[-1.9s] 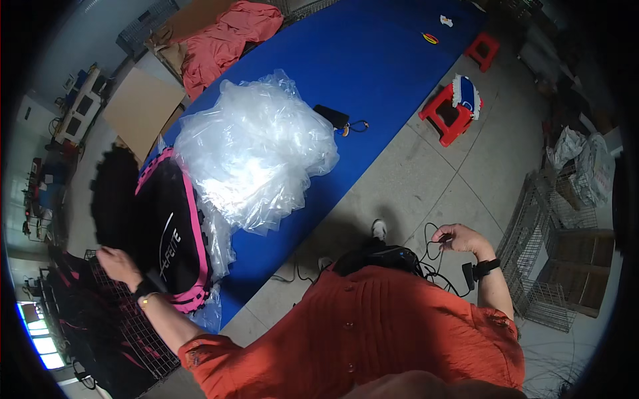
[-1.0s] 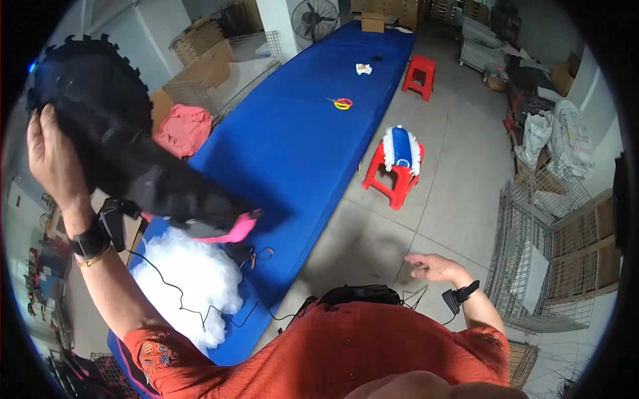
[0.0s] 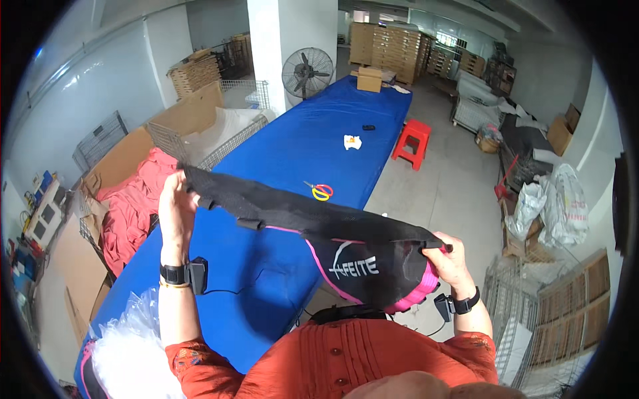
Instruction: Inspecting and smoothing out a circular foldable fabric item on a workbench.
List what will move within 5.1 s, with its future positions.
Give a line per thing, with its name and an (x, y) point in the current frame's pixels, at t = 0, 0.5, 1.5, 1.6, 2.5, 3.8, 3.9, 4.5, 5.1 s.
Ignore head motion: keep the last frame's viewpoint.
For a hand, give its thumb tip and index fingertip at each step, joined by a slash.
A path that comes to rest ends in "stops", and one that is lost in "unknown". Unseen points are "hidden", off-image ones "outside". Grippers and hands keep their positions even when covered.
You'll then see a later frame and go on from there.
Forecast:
round black mesh mat with pink rim: (324, 234) (362, 228) (311, 176) (312, 178) (306, 205) (342, 221) (346, 215) (273, 195) (269, 179)
left hand: (173, 176)/(182, 172) (254, 232)/(248, 216) (169, 140)/(173, 143) (166, 141)/(170, 143) (109, 226)/(109, 220) (314, 178)/(297, 154) (309, 165)/(283, 162) (160, 125)/(151, 137) (88, 216)/(92, 211)
right hand: (421, 250)/(419, 243) (441, 206)/(437, 203) (435, 163)/(432, 156) (436, 160)/(433, 153) (404, 142)/(398, 134) (360, 181)/(355, 170) (364, 178)/(357, 161) (377, 244)/(371, 237) (404, 128)/(402, 131)

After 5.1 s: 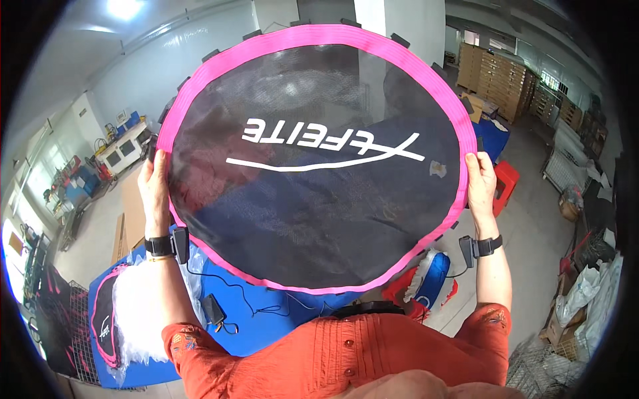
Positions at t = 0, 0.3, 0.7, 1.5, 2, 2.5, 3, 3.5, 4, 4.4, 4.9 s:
round black mesh mat with pink rim: (315, 165) (318, 161) (321, 161) (326, 170) (312, 171) (319, 171) (312, 170) (319, 176) (310, 173) (317, 165) (316, 170)
left hand: (160, 150)/(166, 148) (163, 155)/(170, 160) (166, 157)/(173, 158) (162, 159)/(166, 154) (167, 157)/(174, 156) (202, 182)/(204, 179) (192, 177)/(180, 151) (203, 186)/(205, 185) (182, 185)/(184, 183) (181, 190)/(184, 187) (184, 192)/(187, 188)
right hand: (468, 155)/(466, 158) (471, 151)/(469, 154) (473, 150)/(471, 153) (472, 147)/(469, 146) (487, 145)/(482, 141) (487, 145)/(481, 143) (495, 152)/(488, 150) (486, 152)/(480, 150) (477, 155)/(473, 153) stops

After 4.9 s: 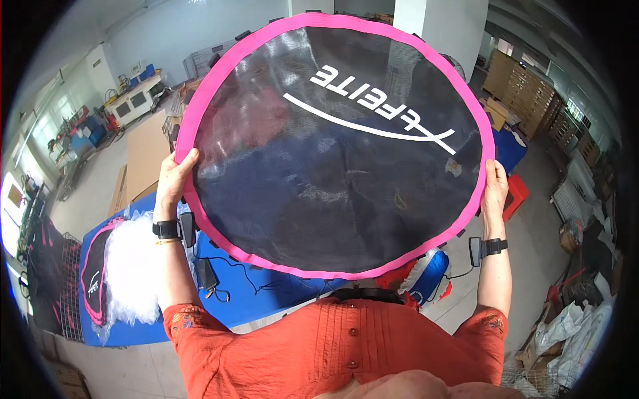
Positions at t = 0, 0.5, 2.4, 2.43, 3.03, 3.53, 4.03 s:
round black mesh mat with pink rim: (334, 148) (332, 155) (298, 223) (311, 223) (314, 224) stops
left hand: (194, 152)/(197, 148) (199, 151)/(202, 150) (228, 217)/(215, 222) (228, 226)/(214, 229) (274, 280)/(268, 283) (281, 285)/(274, 289) (283, 282)/(276, 286)
right hand: (490, 162)/(486, 158) (490, 163)/(485, 160) (406, 223)/(409, 216) (406, 230)/(407, 224) (435, 311)/(435, 312) (421, 309)/(412, 316) (427, 299)/(416, 292)

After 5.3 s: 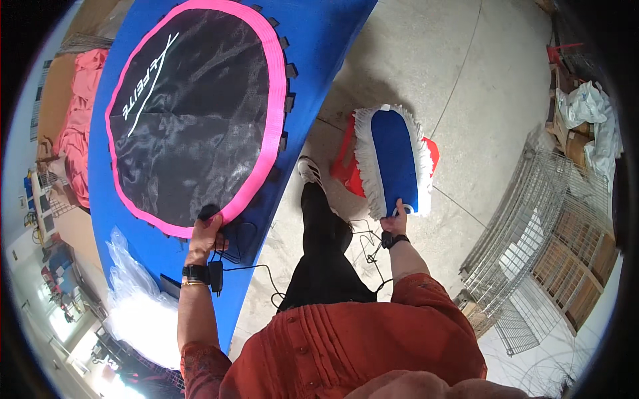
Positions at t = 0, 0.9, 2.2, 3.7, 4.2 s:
round black mesh mat with pink rim: (195, 115) (195, 121) (195, 124) (208, 118) (208, 118)
red stool with blue frilled cushion: (389, 163) (337, 177) (337, 177) (337, 177) hidden
left hand: (219, 214)/(218, 221) (229, 202)/(230, 212) (235, 216)/(227, 224) (318, 215)/(309, 205) (315, 227)/(305, 222)
right hand: (404, 197)/(393, 196) (393, 181)/(377, 171) (322, 39)/(334, 54) (322, 76)/(279, 74) (324, 77)/(280, 75)

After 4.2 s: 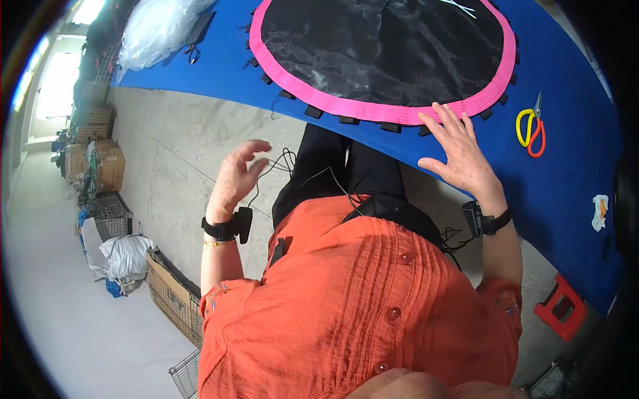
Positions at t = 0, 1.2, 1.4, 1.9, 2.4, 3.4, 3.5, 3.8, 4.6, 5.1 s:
left hand: (264, 159)/(269, 148) (214, 183)/(214, 180) (212, 176)/(214, 173) (247, 157)/(237, 147) (248, 140)/(254, 131) (245, 195)/(247, 196) (242, 191)/(244, 192) (248, 199)/(258, 201) (272, 218)/(282, 223) (286, 221)/(292, 221)
right hand: (425, 161)/(425, 114) (438, 151)/(429, 109) (431, 140)/(419, 100) (256, 182)/(246, 158) (248, 155)/(256, 160) (295, 215)/(291, 214) (294, 216)/(292, 215) (295, 219)/(294, 214) stops

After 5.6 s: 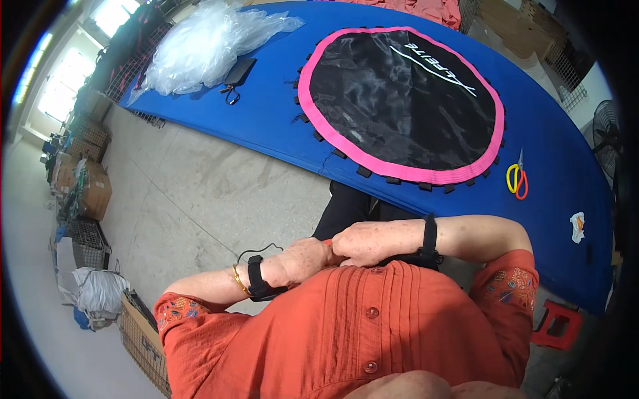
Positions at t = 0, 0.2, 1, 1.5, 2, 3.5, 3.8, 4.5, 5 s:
round black mesh mat with pink rim: (402, 100) (402, 100) (402, 100) (402, 100) (402, 100) (402, 100) (411, 107) (400, 106) (395, 110)
left hand: (332, 273)/(330, 269) (338, 277)/(339, 268) (339, 268)/(332, 250) (339, 266)/(333, 249) (331, 277)/(329, 271) (344, 176)/(340, 166) (364, 179)/(375, 151) (365, 184)/(373, 167) (254, 88)/(246, 85)
right hand: (344, 267)/(334, 266) (348, 268)/(344, 263) (355, 267)/(355, 261) (357, 267)/(356, 263) (357, 265)/(353, 264) (455, 204)/(453, 189) (494, 200)/(499, 185) (449, 188)/(450, 164) (451, 207)/(455, 179)

